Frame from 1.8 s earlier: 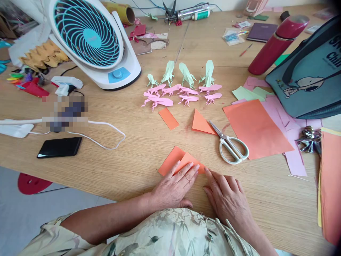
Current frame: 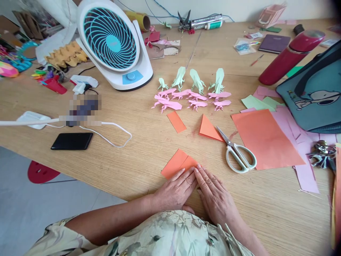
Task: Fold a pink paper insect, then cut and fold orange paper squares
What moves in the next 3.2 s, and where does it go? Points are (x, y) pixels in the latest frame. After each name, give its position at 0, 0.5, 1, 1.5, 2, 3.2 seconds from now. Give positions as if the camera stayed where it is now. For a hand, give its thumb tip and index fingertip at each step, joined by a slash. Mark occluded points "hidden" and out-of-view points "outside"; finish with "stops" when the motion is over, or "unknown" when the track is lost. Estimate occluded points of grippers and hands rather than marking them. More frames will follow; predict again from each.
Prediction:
orange folded paper square: (181, 164) (181, 165) (181, 166) (185, 167) (186, 168) (188, 170)
left hand: (197, 212)/(199, 177) (186, 195)/(194, 178) (179, 218)/(176, 181) (178, 195)/(175, 171) (176, 197)/(178, 177) (167, 167)/(168, 163)
right hand: (202, 189)/(196, 171) (196, 192)/(194, 172) (196, 193)/(195, 172) (192, 196)/(187, 185) (192, 198)/(186, 186) (204, 214)/(196, 202)

